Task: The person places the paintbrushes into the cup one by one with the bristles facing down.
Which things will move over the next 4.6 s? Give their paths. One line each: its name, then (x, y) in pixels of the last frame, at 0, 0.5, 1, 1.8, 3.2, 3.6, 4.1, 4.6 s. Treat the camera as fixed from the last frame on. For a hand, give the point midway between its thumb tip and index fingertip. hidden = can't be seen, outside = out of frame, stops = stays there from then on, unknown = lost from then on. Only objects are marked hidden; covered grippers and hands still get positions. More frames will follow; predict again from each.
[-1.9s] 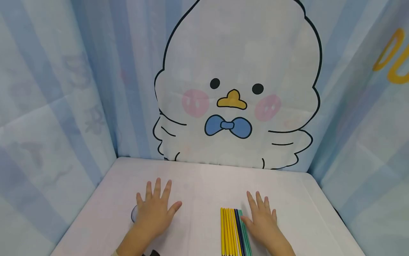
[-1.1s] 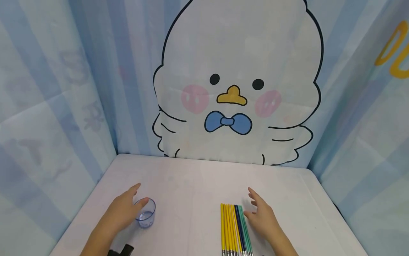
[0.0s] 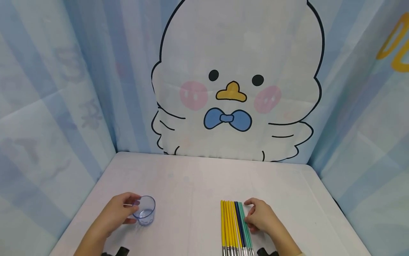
thin green paintbrush: (247, 229) (247, 229) (249, 229) (249, 226) (211, 187) (192, 180) (162, 181) (147, 184)
right hand: (245, 211) (246, 212) (247, 212) (247, 206) (214, 169) (196, 163) (166, 164) (149, 168)

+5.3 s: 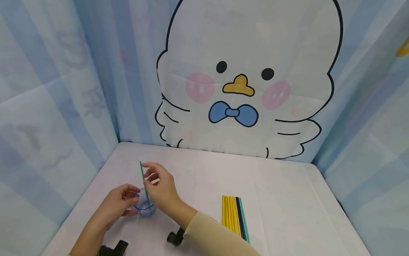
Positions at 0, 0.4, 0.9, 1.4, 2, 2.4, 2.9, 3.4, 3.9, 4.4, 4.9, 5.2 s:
right hand: (145, 172) (141, 174) (146, 175) (157, 173) (182, 174) (196, 177) (215, 184) (231, 190) (245, 198) (246, 209) stops

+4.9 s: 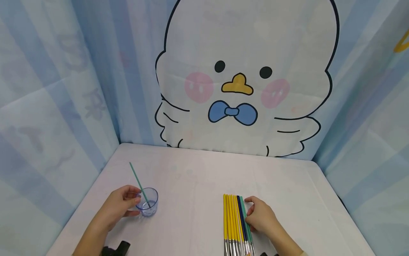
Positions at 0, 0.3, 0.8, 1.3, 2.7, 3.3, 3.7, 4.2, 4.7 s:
thin green paintbrush: (248, 226) (248, 226) (249, 224) (250, 224) (210, 200) (190, 188) (180, 179) (164, 171) (157, 179)
right hand: (247, 209) (246, 210) (247, 210) (248, 209) (213, 183) (193, 172) (185, 165) (170, 160) (160, 167)

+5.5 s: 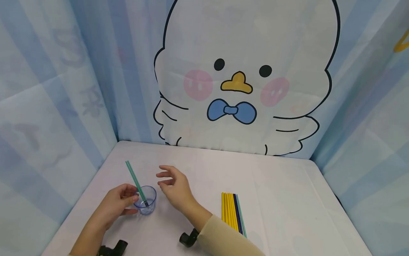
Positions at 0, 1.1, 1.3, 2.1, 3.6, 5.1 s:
right hand: (161, 174) (191, 180) (198, 181) (224, 186) (243, 207) (243, 206)

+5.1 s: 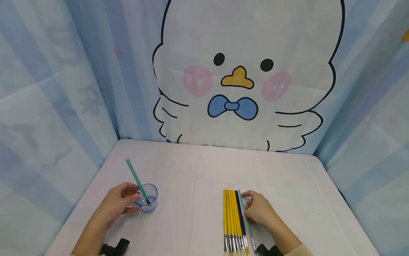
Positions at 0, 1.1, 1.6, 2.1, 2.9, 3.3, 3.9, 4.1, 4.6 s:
thin green paintbrush: (247, 220) (228, 195) (212, 184) (197, 176) (170, 170) (162, 169) (157, 177) (155, 180) (148, 179)
right hand: (244, 203) (230, 179) (216, 168) (203, 164) (176, 158) (167, 158) (160, 166) (159, 167) (162, 171)

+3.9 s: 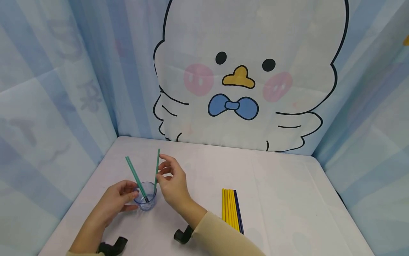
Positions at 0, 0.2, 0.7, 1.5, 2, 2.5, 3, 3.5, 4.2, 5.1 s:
thin green paintbrush: (157, 176) (155, 178) (147, 177) stops
dark blue paintbrush: (242, 222) (242, 222) (242, 222) (242, 222) (242, 222) (242, 222) (242, 222) (242, 222) (249, 227) (250, 222)
right hand: (159, 165) (159, 165) (162, 170) (176, 172) (193, 175) (213, 180) (231, 187) (241, 198) stops

